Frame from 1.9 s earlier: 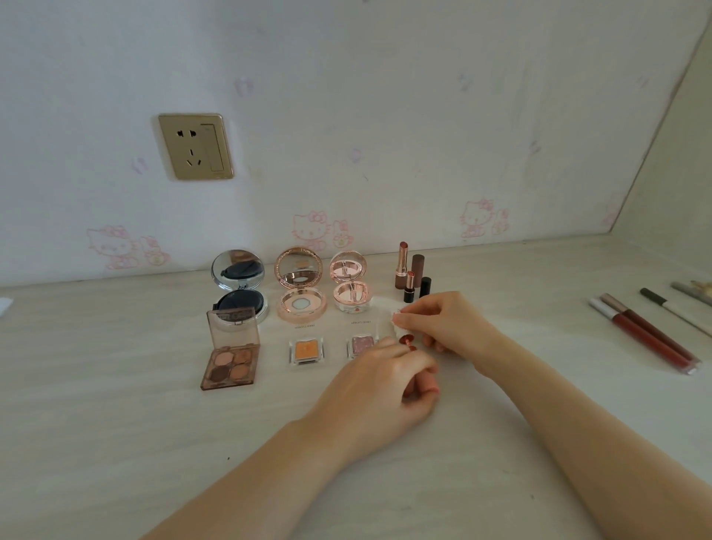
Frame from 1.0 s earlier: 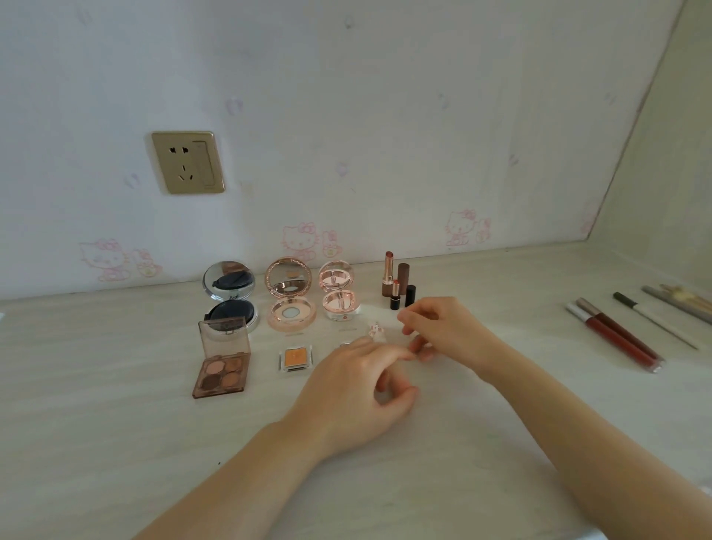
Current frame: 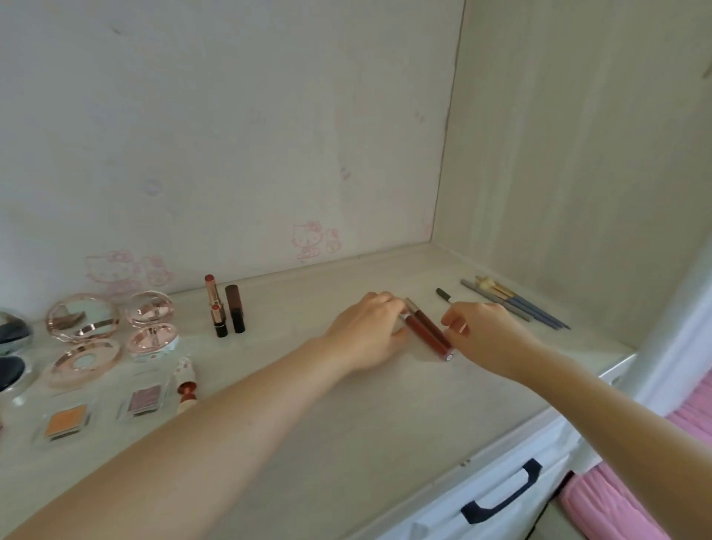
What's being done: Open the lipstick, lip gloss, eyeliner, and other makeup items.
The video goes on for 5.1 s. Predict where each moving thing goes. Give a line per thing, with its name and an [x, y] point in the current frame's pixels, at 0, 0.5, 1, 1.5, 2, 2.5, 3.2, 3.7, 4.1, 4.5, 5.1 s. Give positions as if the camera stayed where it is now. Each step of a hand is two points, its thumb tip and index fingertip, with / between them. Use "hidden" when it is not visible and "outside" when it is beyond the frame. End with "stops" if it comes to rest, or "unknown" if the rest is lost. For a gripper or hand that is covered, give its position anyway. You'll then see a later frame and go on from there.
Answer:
brown lip gloss with rose-gold cap: [429, 324] [434, 330] [432, 331] [427, 293] [298, 312] [90, 378] outside outside outside outside outside
left hand: [410, 325]/[407, 306] [419, 298]/[410, 286] [425, 302]/[411, 290] [420, 270]/[406, 259] [304, 296]/[316, 303] [126, 377]/[132, 377] outside outside/[20, 467] outside/[12, 457] outside/[5, 461] outside/[7, 462]
right hand: [449, 328]/[441, 323] [438, 318]/[446, 326] [431, 318]/[445, 330] [432, 300]/[433, 299] [309, 321]/[312, 318] [178, 362]/[170, 366] [41, 454]/[15, 459] [43, 477]/[21, 456] [50, 467]/[21, 455] [62, 463]/[24, 456] [32, 475]/[27, 447]

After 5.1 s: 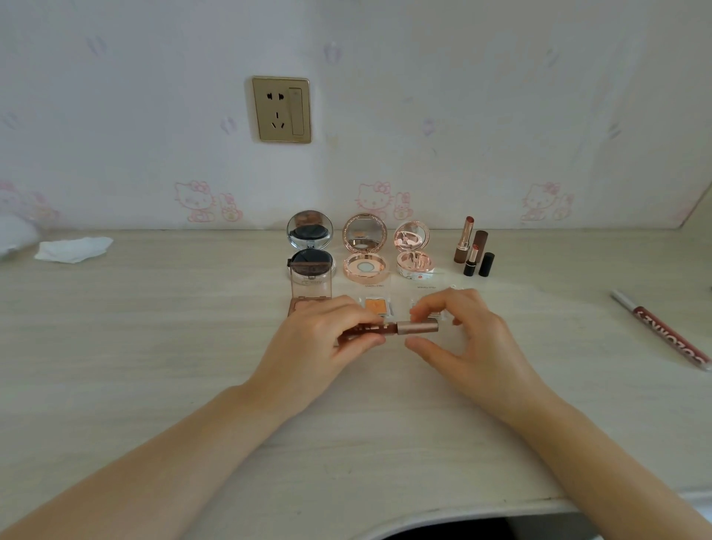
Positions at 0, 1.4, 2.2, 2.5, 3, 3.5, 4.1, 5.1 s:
brown lip gloss with rose-gold cap: [379, 328] [413, 315] [557, 323] [529, 323] [504, 315] [498, 318] [495, 316] [509, 337]
left hand: [385, 335]/[383, 321] [387, 336]/[399, 322] [585, 396]/[580, 357] [560, 389]/[553, 360] [553, 380]/[533, 361] [549, 382]/[531, 364] [550, 385]/[536, 363] [621, 313]/[619, 311]
right hand: [408, 336]/[407, 315] [478, 284]/[467, 263] [545, 265]/[527, 251] [514, 270]/[497, 261] [482, 278]/[470, 275] [475, 286]/[464, 281] [482, 280]/[472, 274] [695, 331]/[674, 318]

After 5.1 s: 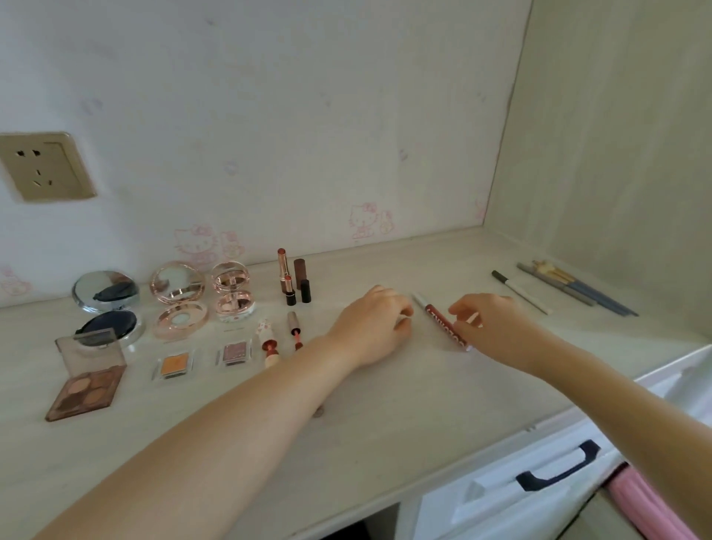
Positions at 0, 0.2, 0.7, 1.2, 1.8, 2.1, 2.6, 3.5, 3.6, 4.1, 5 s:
red lip gloss with silver cap: [442, 322] [441, 321] [437, 314] [408, 287] [238, 303] [140, 336] [101, 405] [117, 401] [115, 404] [113, 400] [121, 399]
left hand: [404, 317]/[408, 314] [404, 297]/[417, 281] [417, 302]/[419, 302] [386, 268]/[388, 263] [228, 281]/[232, 276] [136, 310]/[146, 300] [116, 400]/[138, 373] [97, 409]/[123, 392] [102, 411]/[123, 391] [96, 412]/[108, 398] [105, 415]/[105, 402]
right hand: [456, 320]/[447, 310] [443, 313]/[446, 303] [448, 315]/[441, 315] [415, 292]/[413, 287] [233, 304]/[242, 304] [162, 337]/[162, 342] [137, 364]/[136, 386] [163, 389]/[151, 380] [152, 377]/[151, 372] [158, 392]/[153, 373] [172, 388]/[159, 379]

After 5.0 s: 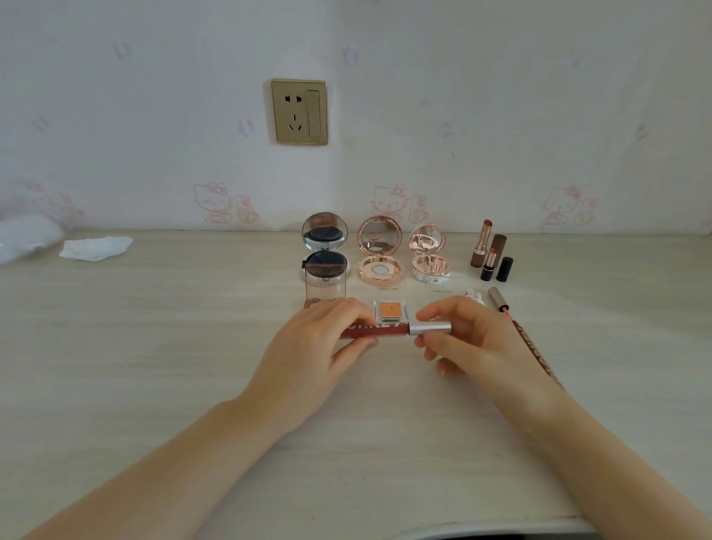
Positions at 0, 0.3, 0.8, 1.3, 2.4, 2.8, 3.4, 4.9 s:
red lip gloss with silver cap: [386, 330] [387, 333] [389, 332] [391, 332] [435, 312] [536, 314] [567, 331] [539, 321]
left hand: [376, 339]/[371, 328] [379, 339]/[374, 330] [377, 339]/[373, 329] [377, 341]/[373, 328] [397, 343]/[411, 333] [553, 394]/[552, 373] [623, 405]/[619, 405] [605, 400]/[598, 365]
right hand: [423, 332]/[415, 320] [425, 324]/[416, 330] [432, 328]/[424, 321] [422, 328]/[424, 318] [504, 275]/[499, 261] [570, 248]/[557, 243] [556, 279]/[542, 278] [551, 290]/[538, 292]

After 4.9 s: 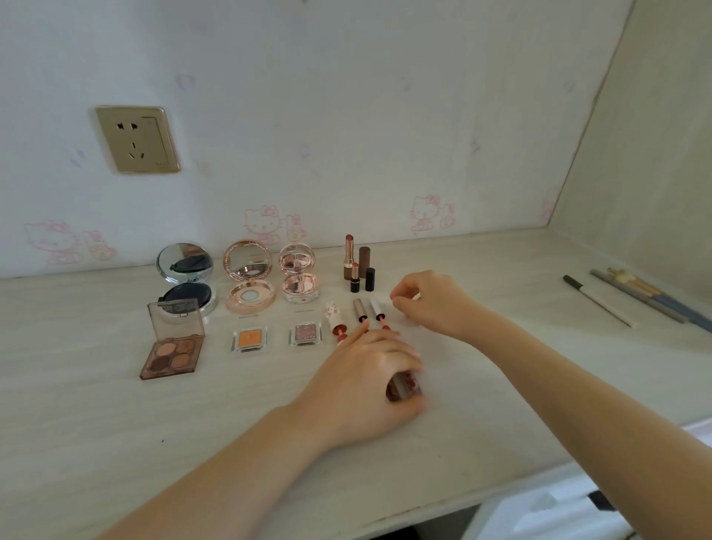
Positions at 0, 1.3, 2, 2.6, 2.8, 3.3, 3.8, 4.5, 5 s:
red lip gloss with silver cap: [386, 328] [353, 367] stops
white eyeliner pen: [600, 302] [601, 295] [588, 299] [491, 292] [418, 295] [266, 319] [203, 369] [176, 405] [174, 406]
dark gray eyeliner cap: [573, 282] [578, 280] [558, 286] [454, 267] [382, 265] [248, 268] [247, 352] [241, 389] [234, 391]
left hand: [431, 395]/[430, 362] [573, 279]/[576, 266] [548, 282]/[551, 286] [448, 265]/[447, 261] [379, 258]/[380, 256] [272, 290]/[283, 284] [246, 366]/[251, 347] [236, 393]/[222, 394] [234, 390]/[238, 387]
right hand: [399, 296]/[392, 298] [617, 298]/[616, 303] [611, 306]/[599, 301] [515, 313]/[498, 303] [441, 322]/[434, 309] [293, 346]/[296, 341] [274, 346]/[269, 325] [258, 377]/[256, 370] [257, 379]/[257, 372]

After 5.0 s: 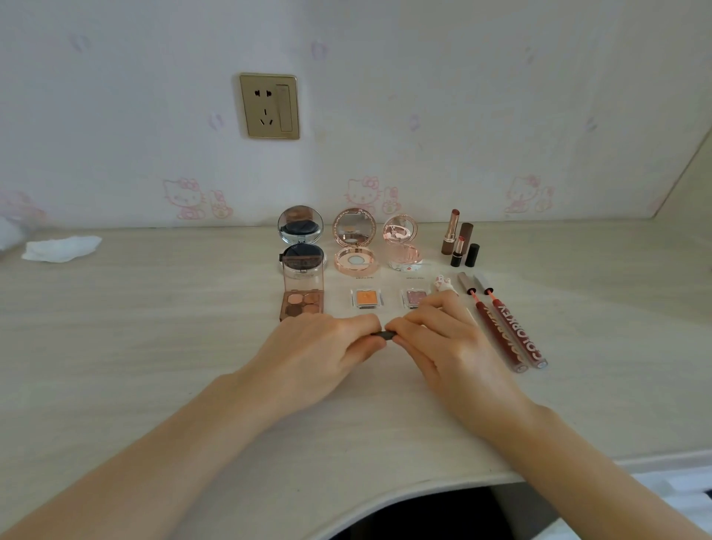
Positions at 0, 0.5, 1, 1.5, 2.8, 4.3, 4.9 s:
white eyeliner pen: [349, 338] [348, 338] [352, 325] [362, 311] [552, 292] [532, 323] [528, 322]
dark gray eyeliner cap: [388, 335] [389, 334] [405, 316] [442, 292] [579, 294] [545, 307] [540, 306]
left hand: [383, 335]/[377, 335] [388, 334]/[375, 335] [364, 330]/[375, 308] [360, 321]/[369, 318] [566, 305]/[574, 287] [549, 333]/[549, 319] [547, 323]/[546, 306]
right hand: [398, 329]/[394, 324] [400, 332]/[393, 322] [413, 322]/[404, 306] [435, 299]/[435, 283] [576, 301]/[565, 291] [553, 318]/[532, 307] [551, 319]/[533, 295]

